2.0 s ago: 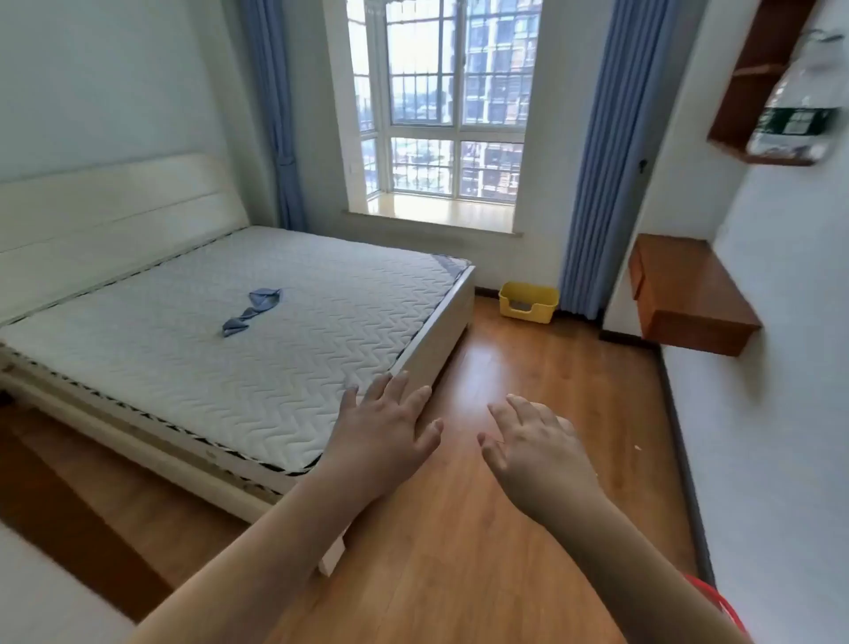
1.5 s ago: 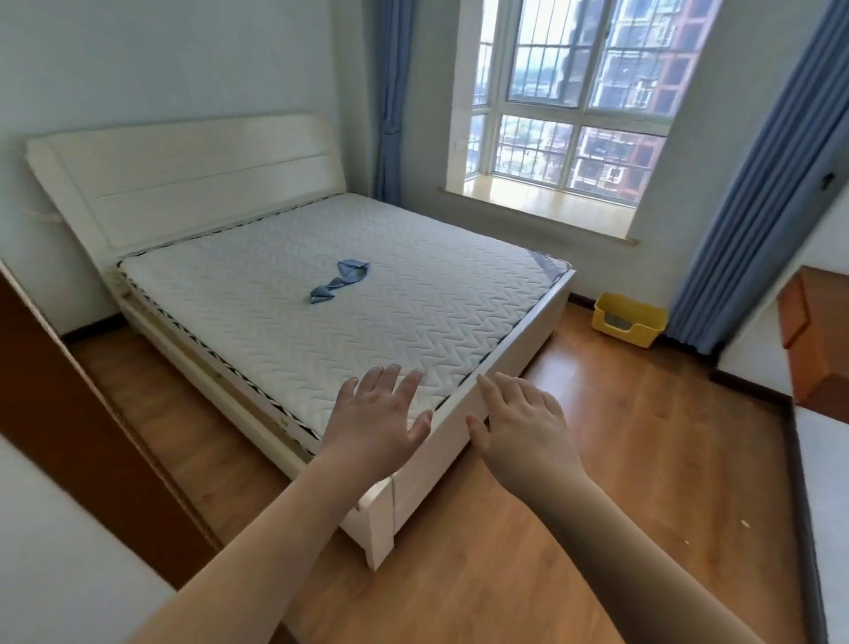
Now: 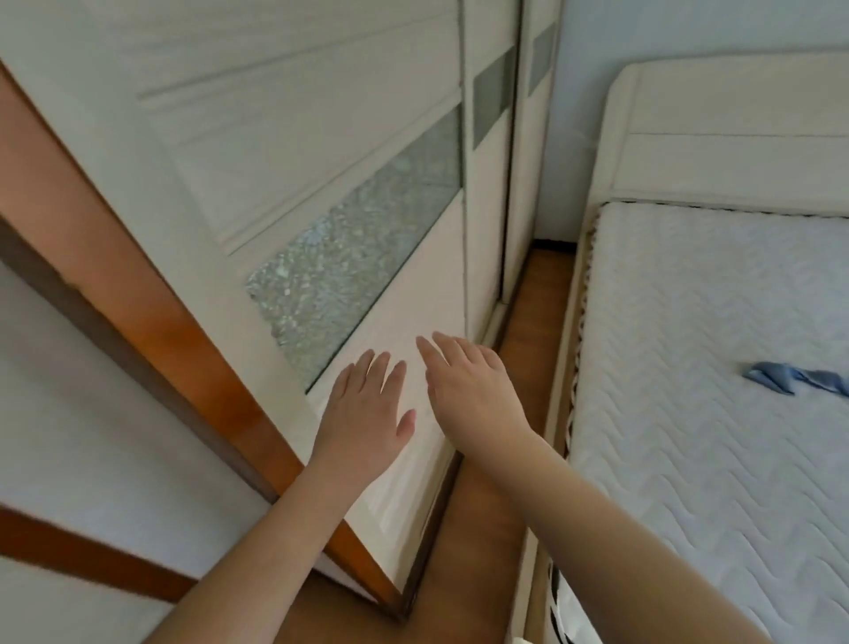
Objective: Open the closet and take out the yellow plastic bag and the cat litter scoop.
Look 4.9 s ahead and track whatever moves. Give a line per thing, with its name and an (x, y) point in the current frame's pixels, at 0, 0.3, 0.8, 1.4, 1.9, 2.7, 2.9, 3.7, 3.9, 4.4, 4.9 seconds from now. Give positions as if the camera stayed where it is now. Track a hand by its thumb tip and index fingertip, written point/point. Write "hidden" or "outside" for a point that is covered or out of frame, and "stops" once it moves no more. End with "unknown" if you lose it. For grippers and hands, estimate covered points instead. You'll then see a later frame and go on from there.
white sliding closet door with glass strip: (371, 226) (371, 226) (380, 220) (404, 203) (425, 187) (449, 161) (457, 148) (470, 143) stops
left hand: (413, 410)/(397, 361) (396, 389)/(375, 338) (377, 384)/(357, 344) (384, 373)/(371, 345) (368, 420)/(310, 390) (398, 369)/(354, 321) (403, 351)/(371, 301) (376, 383)/(356, 339) (378, 412)/(355, 371) (377, 474)/(359, 441) (342, 480)/(319, 473)
right hand: (432, 380)/(425, 339) (372, 325)/(363, 286) (330, 295)/(344, 270) (343, 275)/(357, 253) (317, 358)/(280, 347) (364, 306)/(342, 292) (381, 289)/(362, 271) (402, 327)/(382, 298) (405, 362)/(384, 335) (398, 412)/(385, 387) (387, 444)/(378, 428)

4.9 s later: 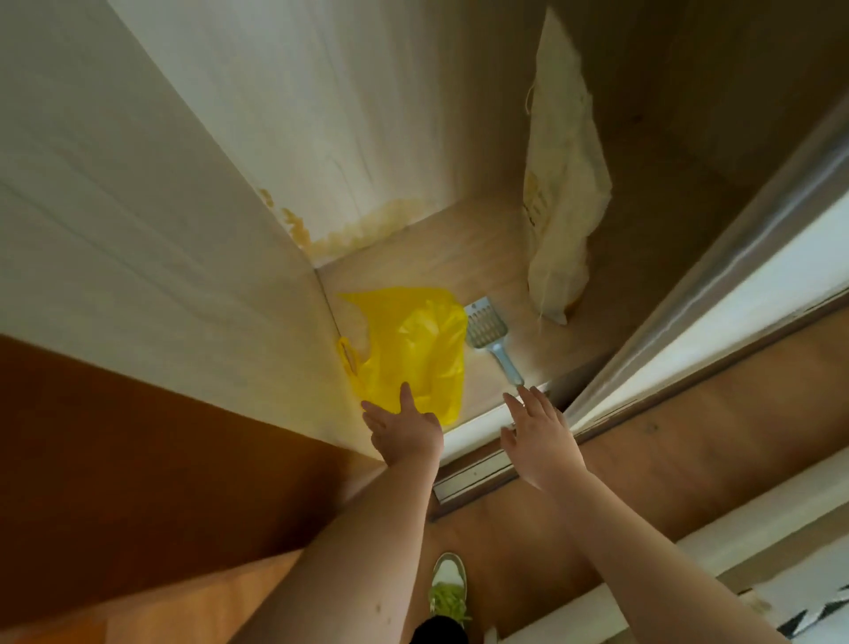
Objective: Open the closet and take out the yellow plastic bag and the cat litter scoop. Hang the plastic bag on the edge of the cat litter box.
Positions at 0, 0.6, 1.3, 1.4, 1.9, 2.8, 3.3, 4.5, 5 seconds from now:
yellow plastic bag: (413, 348) (413, 348) (453, 381) (454, 389) outside hidden hidden hidden hidden
gray-blue slotted litter scoop: (492, 336) (491, 332) (516, 360) (521, 368) (628, 596) hidden hidden hidden hidden
left hand: (422, 414)/(404, 382) (425, 401)/(398, 399) (467, 431)/(430, 421) (460, 434)/(447, 433) (450, 582)/(444, 579) outside unknown
right hand: (502, 421)/(506, 385) (499, 375)/(509, 356) (533, 406)/(521, 407) (541, 424)/(523, 424) outside unknown

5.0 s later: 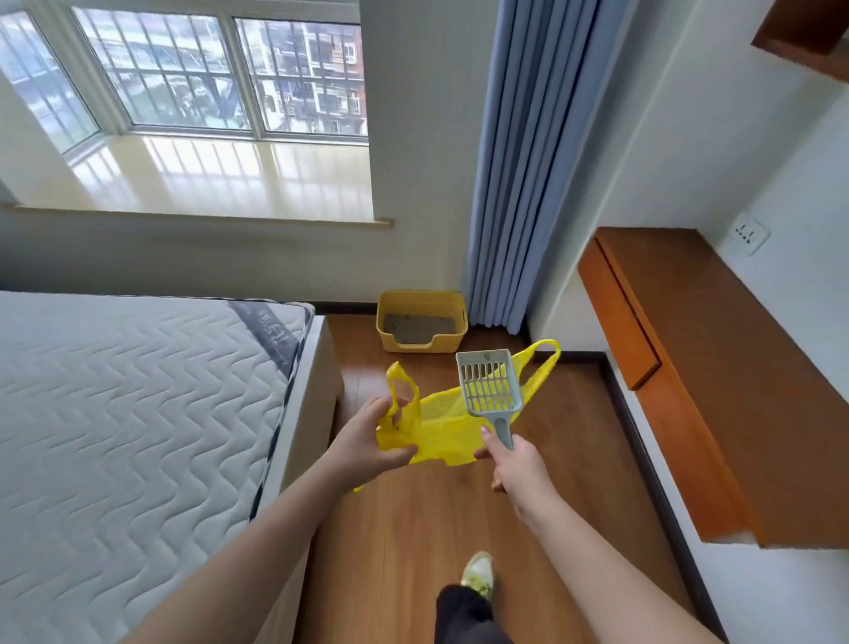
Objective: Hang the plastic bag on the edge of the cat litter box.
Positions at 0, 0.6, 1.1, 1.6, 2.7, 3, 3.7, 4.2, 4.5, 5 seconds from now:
yellow plastic bag: (444, 425) (455, 293) (400, 264) (377, 240) (356, 306) (353, 321) (356, 332) (354, 331) (358, 331) (348, 327)
gray-blue slotted litter scoop: (492, 394) (482, 284) (423, 230) (378, 210) (353, 289) (346, 305) (357, 315) (357, 324) (358, 311) (354, 321)
left hand: (415, 450)/(402, 425) (441, 281)/(434, 288) (384, 245)/(389, 252) (375, 230)/(373, 246) (342, 307)/(338, 307) (341, 319)/(342, 317) (347, 338)/(335, 336) (372, 335)/(365, 336) (357, 351)/(358, 352) (355, 334)/(352, 337)
right hand: (485, 426)/(483, 446) (464, 301)/(470, 317) (420, 258)/(426, 256) (386, 228)/(386, 228) (368, 297)/(367, 298) (357, 312)/(359, 311) (364, 314)/(368, 309) (364, 318)/(365, 317) (368, 306)/(365, 309) (358, 315)/(360, 317)

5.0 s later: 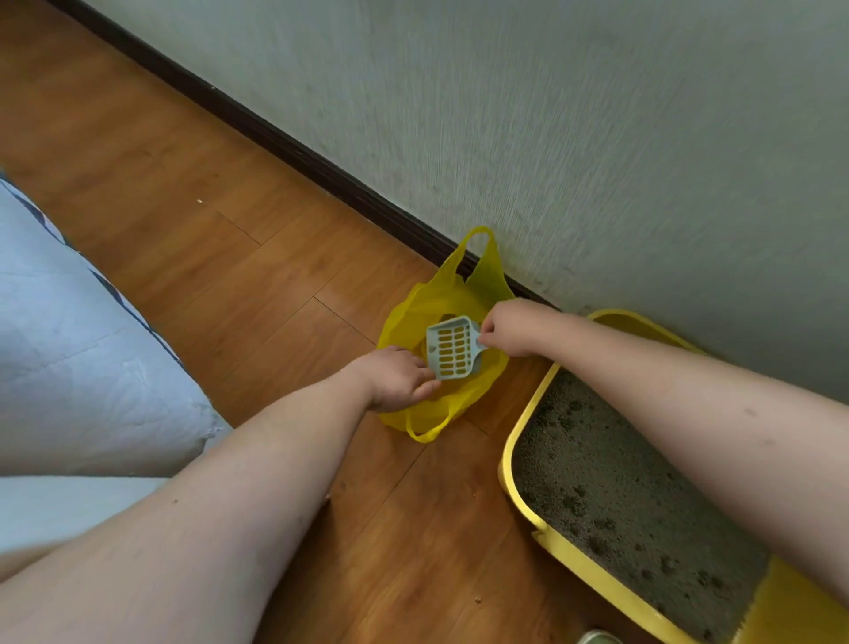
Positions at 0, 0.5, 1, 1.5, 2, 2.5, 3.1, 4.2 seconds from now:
yellow plastic bag: (431, 352) (435, 367) (448, 357) (454, 386) (446, 376) (457, 378) (469, 368) (480, 375)
gray-blue slotted litter scoop: (459, 347) (494, 369) (501, 343) (519, 319) (513, 333) (517, 358) (507, 340) (508, 328)
left hand: (438, 384)/(431, 378) (389, 385)/(399, 360) (498, 410)/(461, 399) (458, 446)/(485, 426) (479, 423)/(491, 396) (459, 444)/(466, 438) (475, 426)/(472, 419) (459, 372)/(450, 356)
right hand: (479, 337)/(486, 339) (523, 355)/(518, 352) (523, 316)/(527, 313) (542, 302)/(549, 301) (532, 305)/(542, 302) (535, 330)/(534, 326) (525, 318)/(544, 307) (534, 305)/(541, 296)

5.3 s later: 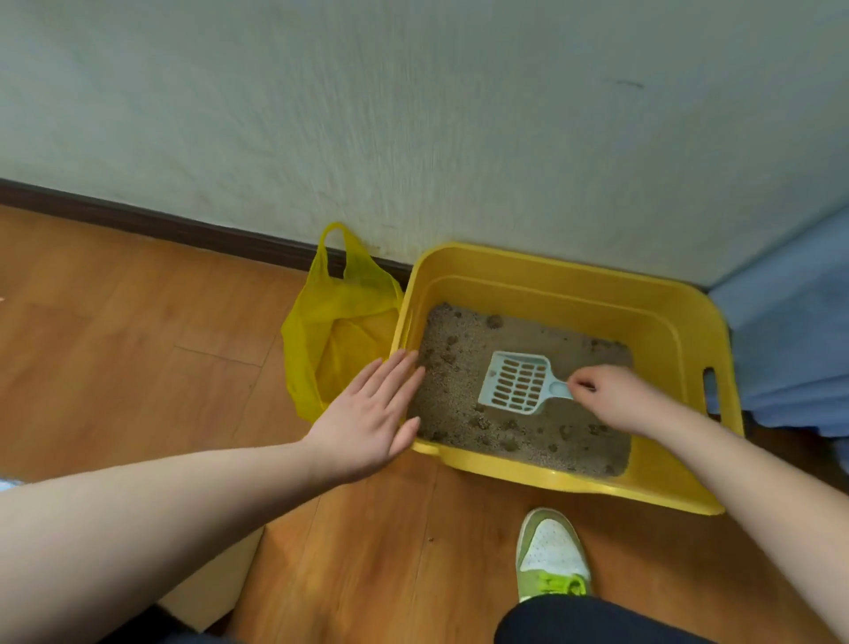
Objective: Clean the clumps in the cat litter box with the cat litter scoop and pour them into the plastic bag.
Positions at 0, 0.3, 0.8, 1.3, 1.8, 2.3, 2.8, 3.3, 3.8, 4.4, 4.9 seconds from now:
gray-blue slotted litter scoop: (525, 384) (568, 415) (523, 431) (473, 418) (484, 393) (489, 382) (527, 392) (491, 378) (475, 370) (498, 373) (496, 365)
bunch of litter clumps: (488, 428) (488, 428) (488, 428) (457, 424) (473, 394) (478, 385) (518, 397) (476, 383) (459, 372) (494, 373) (488, 365)
left hand: (419, 417)/(415, 367) (429, 425)/(419, 366) (423, 416)/(416, 371) (429, 417)/(419, 358) (425, 415)/(417, 358) (426, 414)/(414, 358) (427, 415)/(417, 353) stops
right hand: (569, 386)/(565, 398) (610, 405)/(605, 409) (550, 435)/(556, 453) (500, 418)/(496, 430) (532, 404)/(519, 400) (536, 398)/(526, 406) (572, 398)/(562, 403) (520, 378)/(518, 388) (502, 374)/(494, 373) (545, 389)/(531, 383) (542, 385)/(527, 384)

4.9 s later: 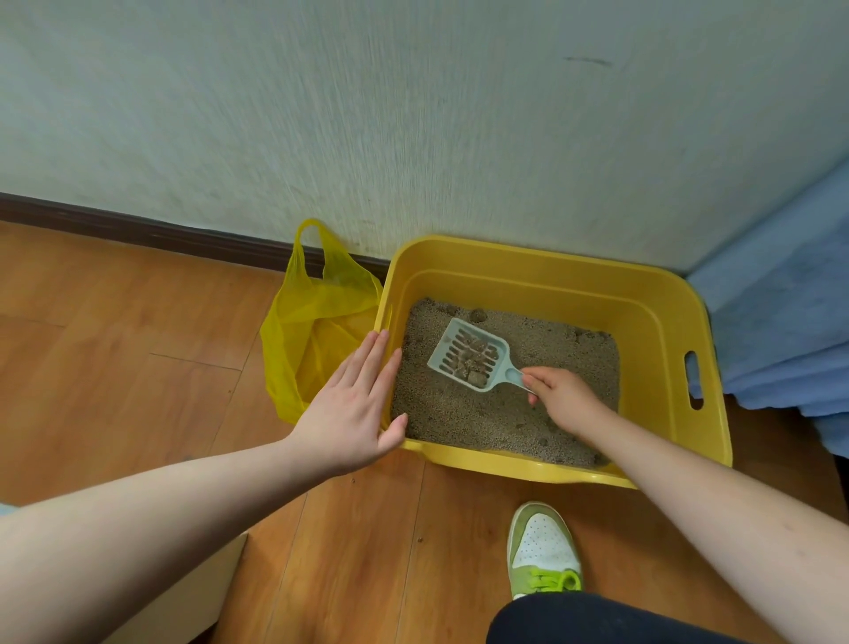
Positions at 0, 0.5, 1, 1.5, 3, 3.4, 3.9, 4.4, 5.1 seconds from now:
gray-blue slotted litter scoop: (479, 359) (472, 328) (344, 285) (333, 308) (532, 337) (482, 326) (464, 326) (498, 328) (549, 347)
bunch of litter clumps: (470, 359) (465, 330) (348, 289) (340, 314) (327, 347) stops
small bunch of litter clumps: (475, 315) (475, 315) (475, 315) (475, 315) (475, 315) (475, 315) (449, 309) (503, 317) (547, 337)
left hand: (410, 410)/(396, 346) (408, 411)/(394, 350) (402, 416)/(387, 365) (402, 414)/(389, 360) (404, 400)/(392, 336) (404, 403)/(398, 339) stops
right hand: (525, 377)/(510, 377) (521, 350)/(510, 366) (394, 276)/(407, 302) (365, 275)/(372, 286) (567, 333)/(566, 346) (504, 320)/(502, 323) (490, 326)/(485, 323) (547, 338)/(537, 335) (600, 357)/(588, 353)

